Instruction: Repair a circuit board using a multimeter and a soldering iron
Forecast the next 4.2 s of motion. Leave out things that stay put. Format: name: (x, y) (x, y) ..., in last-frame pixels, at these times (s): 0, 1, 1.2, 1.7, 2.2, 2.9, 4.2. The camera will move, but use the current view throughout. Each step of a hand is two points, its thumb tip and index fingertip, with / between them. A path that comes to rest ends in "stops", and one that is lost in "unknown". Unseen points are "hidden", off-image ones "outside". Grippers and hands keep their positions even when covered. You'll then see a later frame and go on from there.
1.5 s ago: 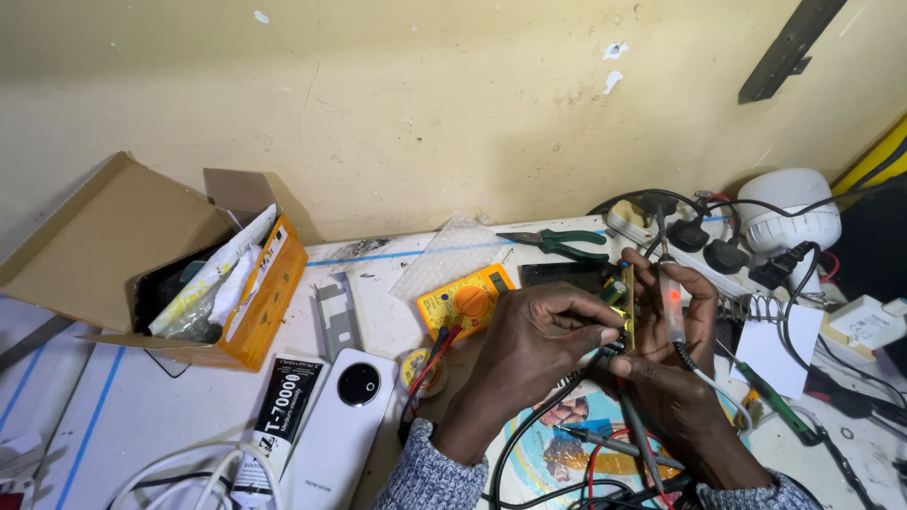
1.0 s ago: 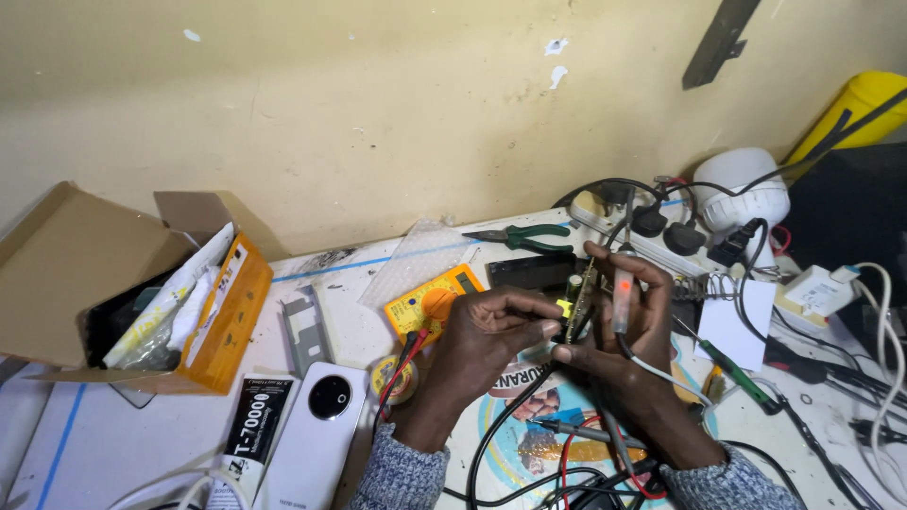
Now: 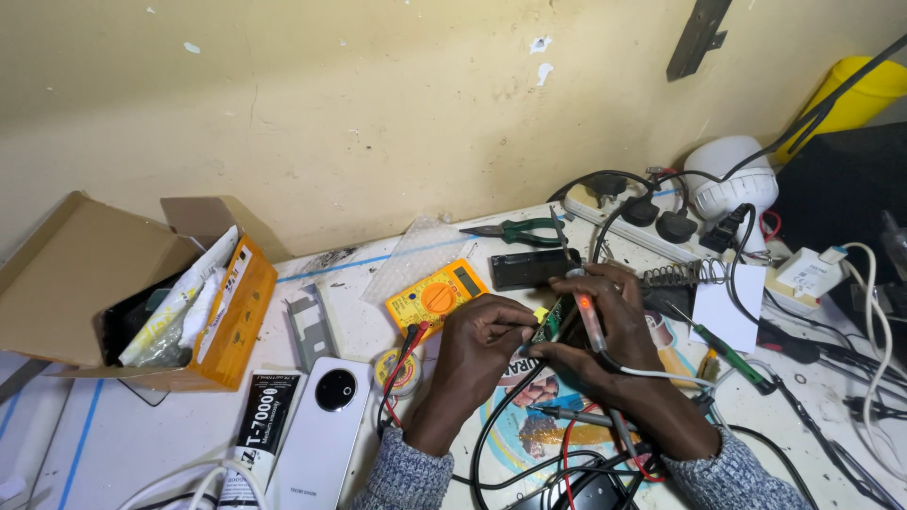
green circuit board: (547, 324) (551, 319) (549, 320) (549, 317) (548, 321) (560, 309) (560, 309)
soldering iron with clear handle and red light: (585, 307) (586, 310) (585, 310) (586, 311) (584, 308) (641, 315) (623, 344)
solder wire spool with yellow label: (397, 373) (397, 373) (397, 373) (397, 373) (397, 373) (410, 376) (546, 390)
left hand: (525, 325)/(536, 316) (527, 324)/(534, 313) (525, 324)/(532, 313) (527, 325)/(533, 313) (525, 324)/(530, 307) (394, 399)/(422, 334) (540, 417)/(552, 362)
right hand: (530, 354)/(557, 287) (542, 340)/(559, 288) (540, 339)/(557, 288) (539, 340)/(558, 288) (539, 344)/(557, 286) (602, 315)/(603, 298) (565, 363)/(584, 308)

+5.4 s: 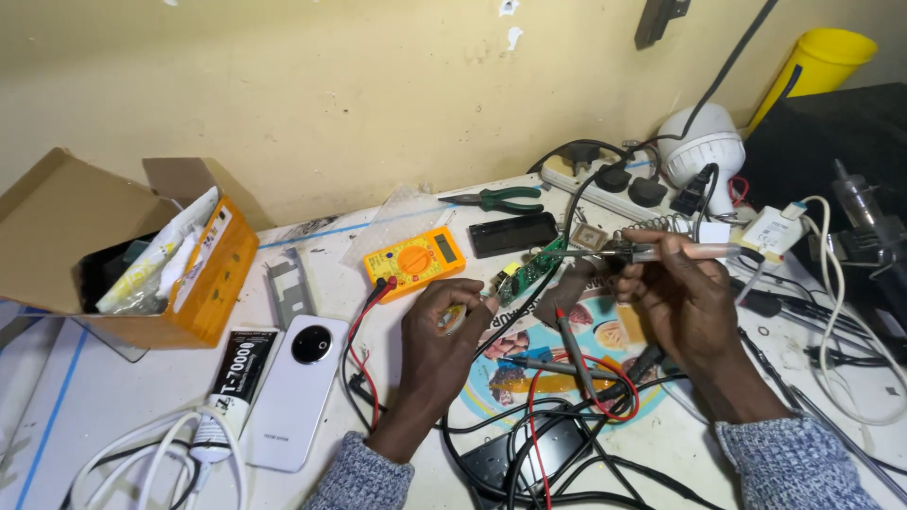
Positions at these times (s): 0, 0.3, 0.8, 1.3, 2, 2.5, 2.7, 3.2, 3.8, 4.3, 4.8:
soldering iron with clear handle and red light: (669, 252) (661, 254) (649, 261) (648, 264) (644, 265) (643, 267) (642, 267) (640, 271) (636, 272) (646, 259) (648, 261)
solder wire spool with yellow label: (451, 316) (455, 311) (457, 314) (458, 316) (456, 316) (457, 316) (456, 317) (456, 317) (453, 316) (468, 304) hidden
left hand: (494, 303)/(483, 315) (494, 307)/(488, 315) (493, 308)/(492, 317) (493, 310)/(493, 318) (493, 309)/(491, 318) (494, 307)/(491, 317) (494, 308)/(492, 317) (495, 307)/(491, 318) (492, 303)/(488, 313) (489, 293)/(482, 276) (506, 286)/(501, 262)
right hand: (668, 242)/(631, 234) (644, 250)/(629, 246) (624, 251)/(620, 255) (621, 261)/(612, 256) (616, 267)/(609, 258) (616, 269)/(609, 254) (617, 270)/(609, 255) (610, 276)/(606, 253) (606, 278)/(605, 256) (623, 263)/(617, 250) (623, 248)/(624, 257)

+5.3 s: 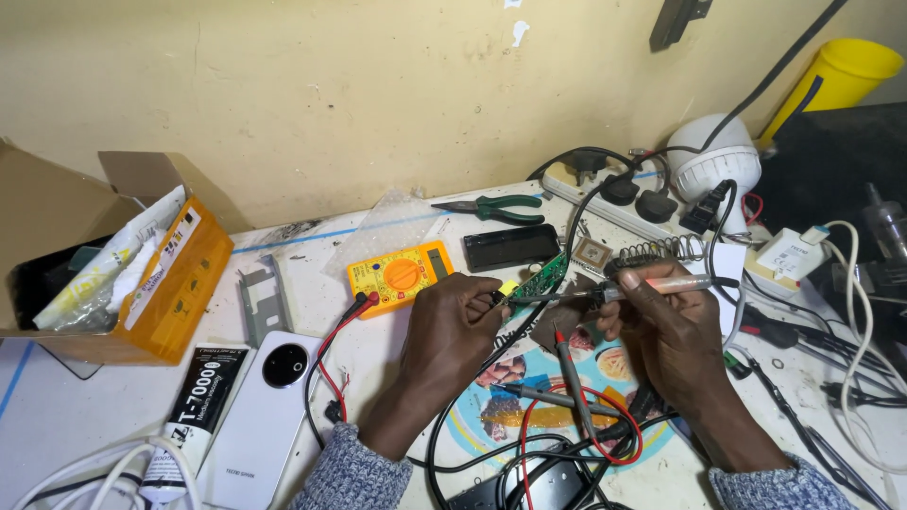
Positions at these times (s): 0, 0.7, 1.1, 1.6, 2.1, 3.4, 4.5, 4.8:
soldering iron with clear handle and red light: (653, 286) (653, 282) (653, 280) (653, 281) (651, 285) (651, 289) (684, 286) (714, 293)
left hand: (502, 309)/(498, 281) (501, 309)/(497, 280) (501, 309)/(499, 280) (501, 305)/(499, 277) (498, 305)/(500, 279) (498, 305)/(502, 280) (507, 308)/(506, 283) (574, 369)/(562, 355)
right hand: (624, 275)/(623, 281) (621, 271)/(620, 280) (626, 268)/(621, 278) (623, 270)/(620, 278) (626, 281)/(616, 278) (624, 287)/(617, 280) (672, 273)/(661, 278) (676, 304)/(682, 284)

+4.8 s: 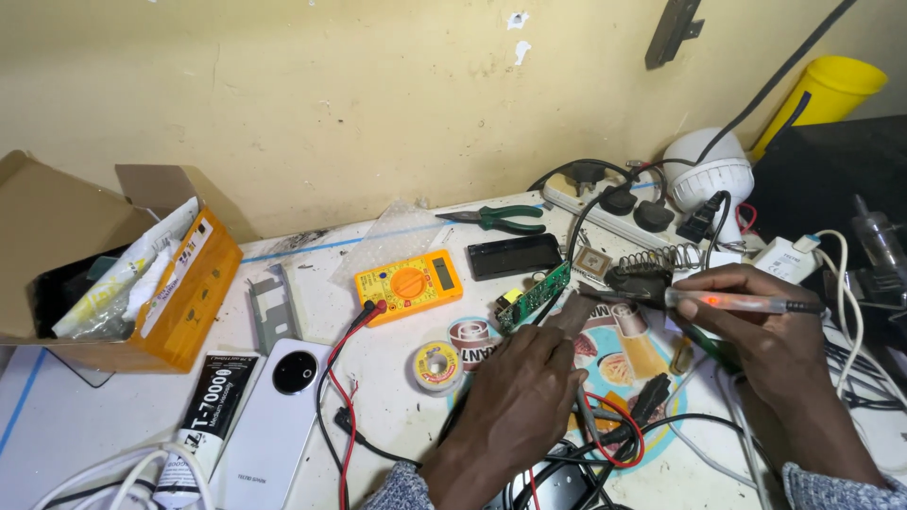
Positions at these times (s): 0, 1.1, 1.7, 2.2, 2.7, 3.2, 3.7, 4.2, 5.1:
green circuit board: (534, 297) (534, 297) (534, 297) (534, 297) (534, 297) (534, 297) (522, 301) (488, 303) (501, 310)
soldering iron with clear handle and red light: (716, 300) (727, 301) (726, 302) (722, 299) (623, 350) (679, 321) (560, 321) (549, 347) (703, 312)
solder wire spool with yellow label: (437, 366) (437, 366) (437, 366) (434, 358) (495, 400) (492, 443) (477, 423) (464, 405) hidden
left hand: (581, 374)/(569, 360) (526, 398)/(565, 364) (528, 398)/(561, 380) (452, 372)/(445, 339) (533, 413)/(527, 390) (515, 366)/(532, 374) (503, 315)/(503, 327) (488, 326)/(491, 341) (502, 346)/(499, 353)
right hand: (679, 310)/(685, 291) (696, 315)/(696, 289) (685, 294)/(690, 298) (687, 284)/(678, 275) (560, 383)/(572, 341) (609, 329)/(634, 299) (524, 354)/(526, 289) (529, 355)/(509, 323) (668, 304)/(673, 311)

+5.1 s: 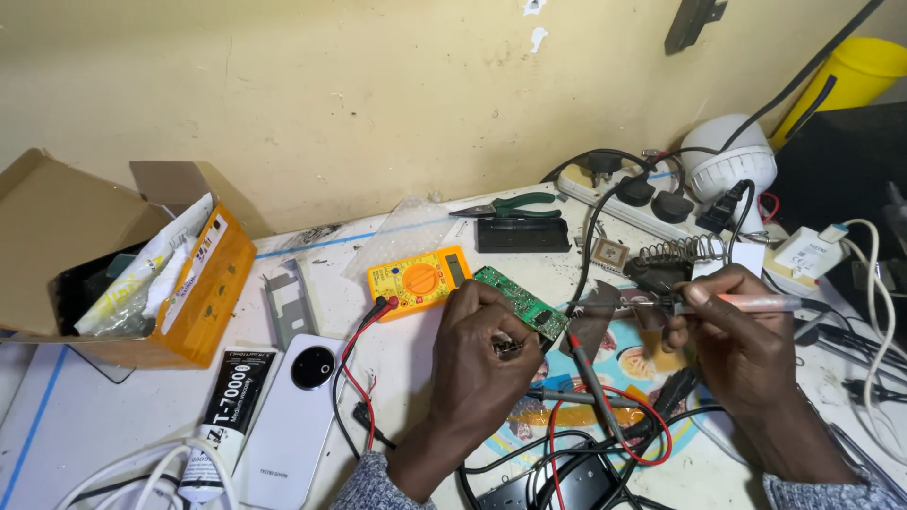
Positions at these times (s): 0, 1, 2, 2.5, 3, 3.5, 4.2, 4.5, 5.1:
green circuit board: (520, 303) (518, 305) (516, 306) (517, 304) (515, 304) (516, 303) (516, 303) (515, 302) (529, 323)
soldering iron with clear handle and red light: (730, 303) (686, 323) (685, 331) (685, 330) (683, 322) (680, 320) (679, 319) (675, 318) (700, 307)
left hand: (523, 340)/(521, 347) (525, 352)/(521, 362) (521, 350)/(520, 357) (522, 348)/(524, 351) (517, 348)/(525, 343) (517, 349)/(527, 342) (520, 350)/(526, 346) (510, 346)/(507, 353) (503, 334)/(540, 295)
right hand: (692, 295)/(697, 303) (656, 330)/(663, 321) (650, 334)/(663, 333) (650, 334)/(661, 332) (649, 326)/(650, 322) (647, 323)/(653, 325) (648, 325)/(643, 322) (645, 324)/(640, 321) (681, 300)/(669, 302)

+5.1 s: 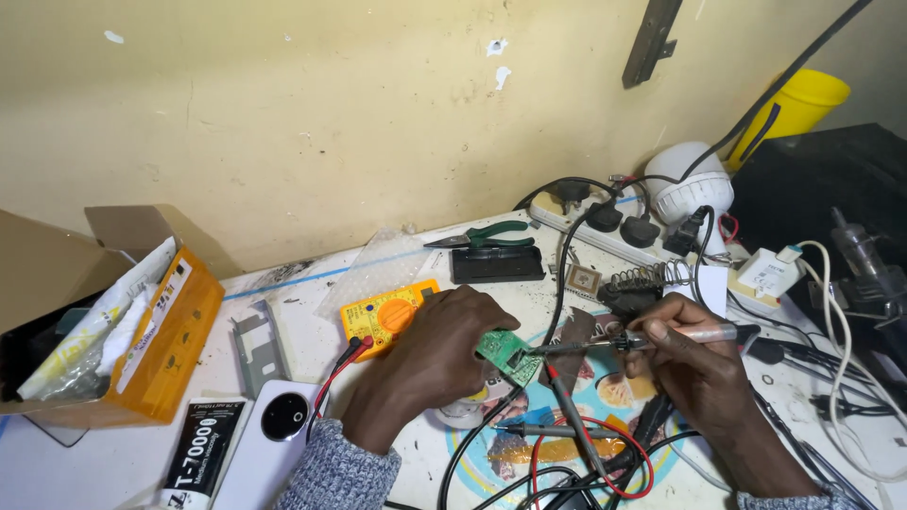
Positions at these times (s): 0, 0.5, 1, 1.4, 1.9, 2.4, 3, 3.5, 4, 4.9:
green circuit board: (507, 356) (488, 310) (486, 310) (484, 311) (486, 309) (485, 309) (478, 306) (470, 303) stops
soldering iron with clear handle and red light: (672, 336) (662, 318) (661, 319) (659, 321) (657, 322) (657, 324) (645, 334) (627, 352) (616, 360) (617, 360)
left hand: (481, 369)/(517, 327) (500, 326)/(484, 295) (502, 324)/(484, 294) (500, 321)/(479, 293) (496, 322)/(478, 294) (498, 322)/(476, 295) (493, 318)/(471, 290) (491, 311)/(464, 291) stops
right hand: (653, 329)/(642, 331) (648, 317)/(628, 298) (647, 319)/(627, 299) (647, 323)/(625, 302) (643, 326)/(625, 308) (645, 327)/(624, 304) (628, 345)/(614, 315) (607, 355)/(596, 328) (590, 364)/(586, 331) (594, 362)/(586, 329)

